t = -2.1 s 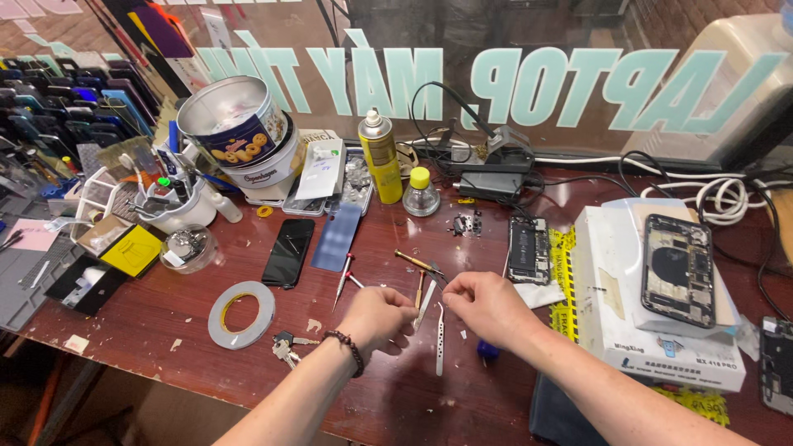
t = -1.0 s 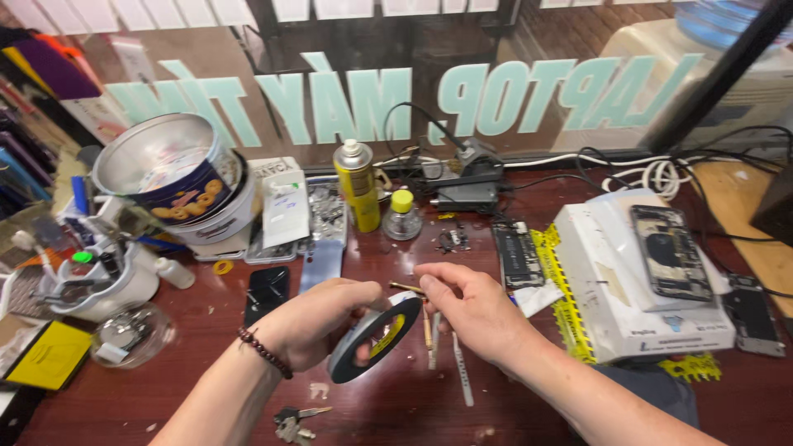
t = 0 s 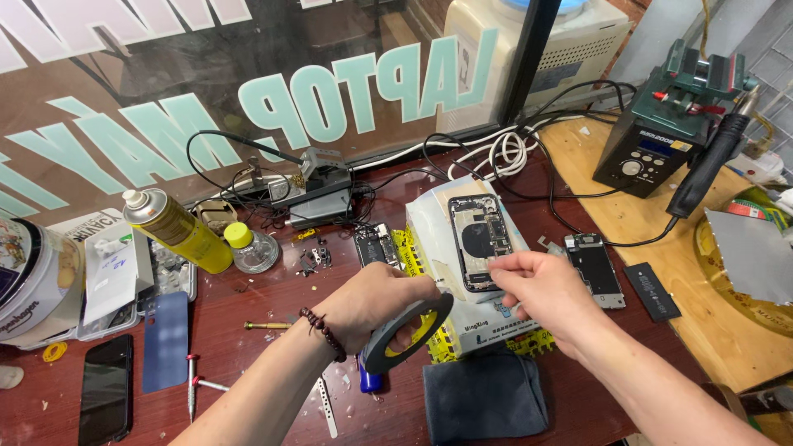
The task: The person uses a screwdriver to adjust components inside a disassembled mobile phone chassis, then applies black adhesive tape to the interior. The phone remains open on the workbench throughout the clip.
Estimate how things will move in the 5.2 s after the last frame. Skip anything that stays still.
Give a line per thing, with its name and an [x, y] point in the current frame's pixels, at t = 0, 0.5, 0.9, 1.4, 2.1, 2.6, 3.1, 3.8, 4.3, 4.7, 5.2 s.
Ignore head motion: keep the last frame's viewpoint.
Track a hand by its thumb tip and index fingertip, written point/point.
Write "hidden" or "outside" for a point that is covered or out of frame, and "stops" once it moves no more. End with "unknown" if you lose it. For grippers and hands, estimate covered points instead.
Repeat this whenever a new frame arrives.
roll of black adhesive tape: [408, 333] [414, 317] [399, 294] [415, 293] [418, 296] [419, 296] [415, 293] [416, 290] [406, 289] [419, 293] [432, 301]
small black thread snips: hidden hidden [326, 344] [326, 344] hidden hidden hidden hidden hidden [367, 404] [589, 282]
left hand: [439, 289]/[427, 316] [453, 301]/[437, 313] [451, 279]/[449, 282] [460, 263]/[462, 273] [463, 273]/[463, 275] [464, 270]/[460, 273] [462, 267]/[459, 272] [462, 263]/[461, 272] [472, 272]/[470, 279] [474, 267]/[476, 273] [459, 261]/[457, 272]
right hand: [493, 274]/[486, 272] [474, 304]/[469, 304] [500, 270]/[498, 273] [503, 266]/[506, 267] [500, 268]/[500, 273] [483, 270]/[510, 263] [490, 261]/[510, 258] [338, 357]/[335, 352] [306, 344]/[310, 326] [391, 405]/[368, 396] [573, 311]/[565, 288]

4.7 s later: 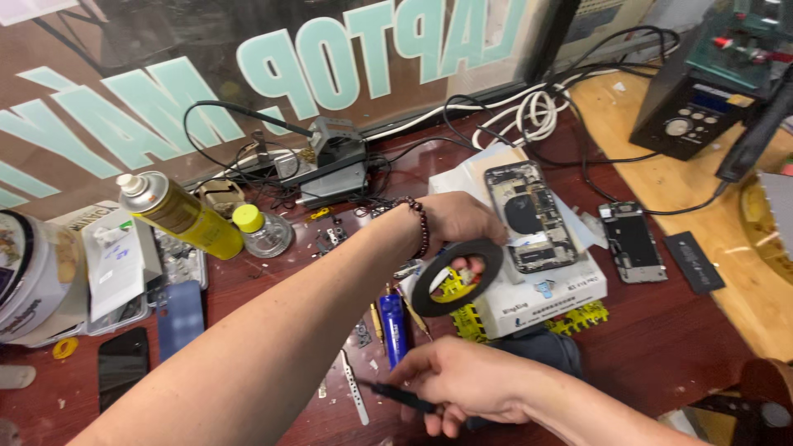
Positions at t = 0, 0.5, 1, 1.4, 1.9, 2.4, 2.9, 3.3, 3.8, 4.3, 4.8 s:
roll of black adhesive tape: [456, 278] [446, 280] [442, 277] [433, 260] [424, 255] [439, 262] [443, 258] [445, 260] [436, 259] [458, 288] [436, 266]
small black thread snips: [399, 395] [642, 257] [576, 195] [566, 170] [554, 208] [543, 237] [513, 245] [512, 243] [522, 245] [567, 224] [554, 210]
open phone chassis with round charging coil: [529, 216] [529, 216] [509, 213] [500, 196] [513, 215] [528, 211] stops
translucent white sheet: [517, 211] [517, 211] [499, 205] [508, 191] [506, 198] [521, 202] stops
left hand: [504, 242]/[506, 248] [488, 236]/[484, 247] [478, 227]/[470, 240] [466, 204]/[459, 220] [476, 227]/[465, 236] [489, 228]/[476, 238] [493, 223]/[482, 231] [494, 223]/[483, 231] [481, 217]/[477, 227] [505, 246]/[514, 243] [492, 243]/[492, 249]
right hand: [422, 392]/[395, 382] [616, 287]/[607, 262] [548, 212]/[542, 214] [542, 192]/[542, 198] [536, 212]/[540, 226] [535, 239]/[538, 222] [513, 261]/[516, 236] [511, 257]/[513, 236] [514, 261]/[526, 224] [540, 239]/[554, 247] [533, 232]/[532, 236]

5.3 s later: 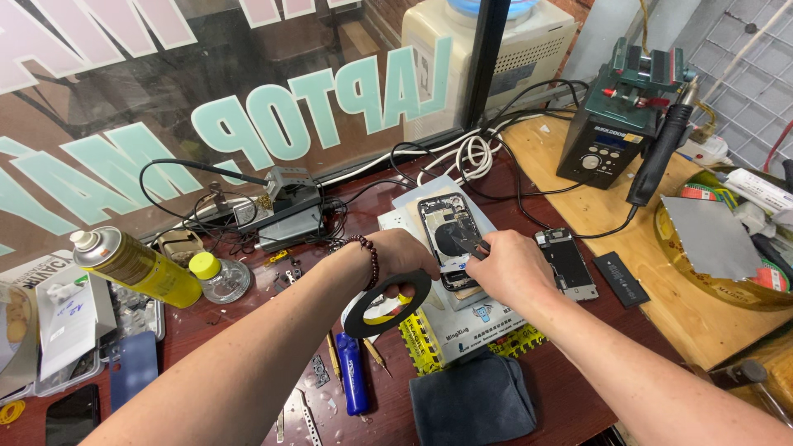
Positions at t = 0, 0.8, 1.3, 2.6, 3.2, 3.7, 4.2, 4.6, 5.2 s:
roll of black adhesive tape: [387, 304] [386, 307] [390, 311] [391, 303] [388, 307] [367, 307] [364, 313] [376, 285] [373, 265]
small black thread snips: [473, 245] [478, 244] [471, 244] [448, 277] [444, 278] [468, 244] [470, 236] [483, 192] [449, 195]
left hand: [437, 275]/[426, 283] [437, 279]/[427, 286] [439, 272]/[429, 281] [439, 267]/[430, 273] [436, 270]/[430, 274] [402, 263]/[407, 264] [396, 271]/[402, 265] [408, 245]/[413, 239] [418, 232]/[414, 239]
right hand: [470, 263]/[480, 262] [466, 267]/[479, 264] [454, 266]/[483, 247] [454, 290]/[459, 278] [453, 289]/[455, 272] [453, 264]/[467, 259] [465, 257]/[482, 255] [466, 208]/[464, 217] [438, 223]/[442, 226]

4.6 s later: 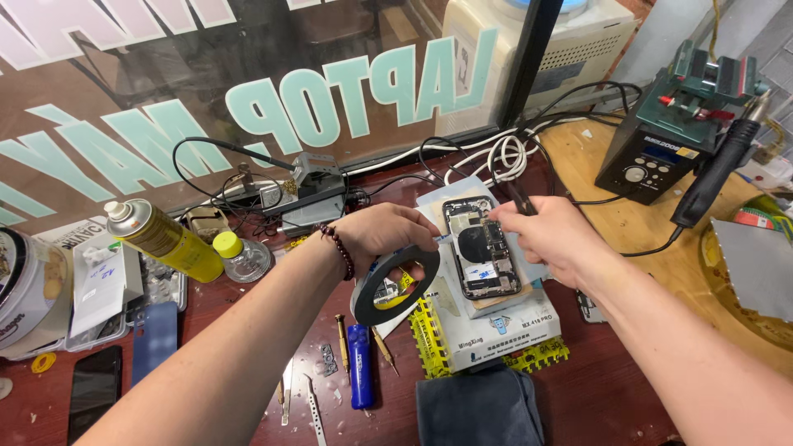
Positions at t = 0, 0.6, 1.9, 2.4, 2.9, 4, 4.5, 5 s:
roll of black adhesive tape: [395, 285] [394, 263] [393, 256] [392, 257] [391, 256] [393, 245] [371, 249] [375, 271]
small black thread snips: [518, 198] [481, 198] [506, 189] [496, 195] [483, 208] [456, 233] [483, 226] [480, 203]
left hand: [433, 247]/[438, 241] [444, 234]/[439, 240] [443, 236]/[428, 237] [443, 236]/[429, 236] [441, 238]/[428, 238] [443, 225]/[443, 232] [419, 219]/[421, 232] [424, 239]/[427, 256]
right hand: [498, 213]/[494, 222] [466, 225]/[470, 229] [477, 211]/[488, 220] [480, 223]/[488, 226] [465, 223]/[487, 207] [460, 243]/[472, 235] [473, 238]/[488, 216] [460, 227]/[491, 211]

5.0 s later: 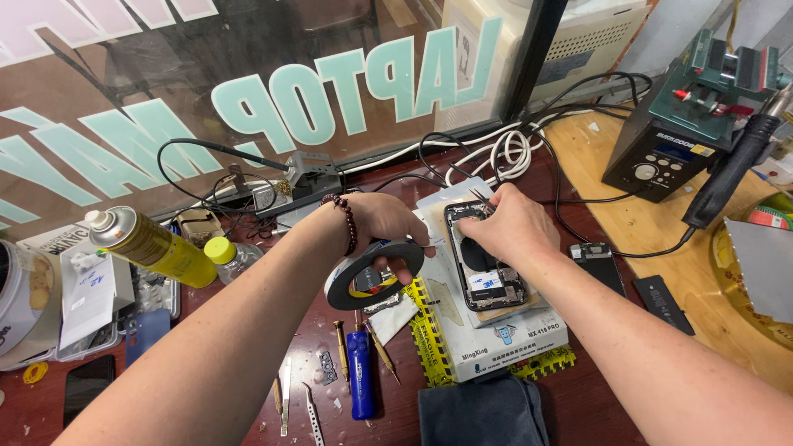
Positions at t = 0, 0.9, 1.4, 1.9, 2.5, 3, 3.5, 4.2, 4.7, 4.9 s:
roll of black adhesive tape: [374, 274] [386, 266] [384, 277] [399, 268] [394, 258] [395, 260] [403, 263] [404, 265] [379, 269] [352, 300]
small black thread snips: [483, 201] [503, 194] [497, 213] [492, 192] [477, 195] [494, 217] [464, 244] [456, 245] [485, 229] [475, 200]
left hand: [425, 241]/[428, 258] [432, 227]/[428, 229] [437, 240]/[440, 247] [452, 236]/[437, 245] [445, 236]/[435, 239] [443, 233]/[435, 240] [447, 225]/[441, 236] [445, 227]/[441, 236] [424, 236]/[424, 234] [390, 246]/[395, 256]
right hand: [463, 226]/[495, 209] [490, 206]/[489, 220] [482, 210]/[477, 213] [468, 227]/[476, 213] [474, 224]/[475, 212] [489, 218]/[493, 213] [469, 258]/[479, 235] [462, 251]/[471, 240] [471, 234]/[486, 216] [460, 223]/[483, 208]

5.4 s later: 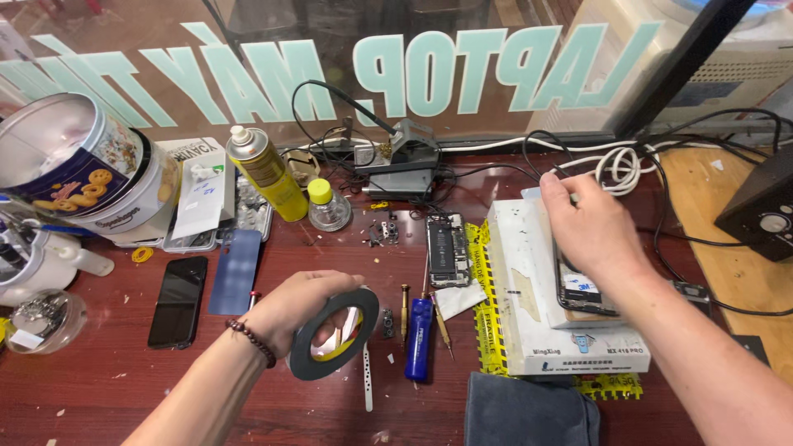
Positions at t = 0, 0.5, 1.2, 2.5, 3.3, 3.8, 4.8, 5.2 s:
roll of black adhesive tape: [335, 333] [173, 297] [120, 337] [137, 345] stops
small black thread snips: [564, 182] [322, 257] [274, 272] stops
open phone chassis with round charging coil: [585, 275] [585, 275] [585, 275] [585, 275] [556, 258] [552, 256] [539, 255] [541, 254]
silver perforated tweezers: [368, 378] [368, 378] [368, 378] [510, 244] [616, 215] [595, 205] [559, 226] [550, 222]
left hand: [355, 279]/[362, 299] [131, 285]/[158, 292] [113, 343]/[106, 358] [505, 253]/[493, 260] [520, 250]/[530, 222] [521, 256]/[530, 225] [512, 227]/[506, 219] [514, 226]/[508, 217]
right hand: [548, 189]/[563, 193] [328, 257]/[333, 256] [333, 266]/[337, 266] [525, 281]/[513, 246] [617, 234]/[604, 224] [590, 217]/[582, 211] [561, 234]/[550, 222] [560, 231]/[547, 222]

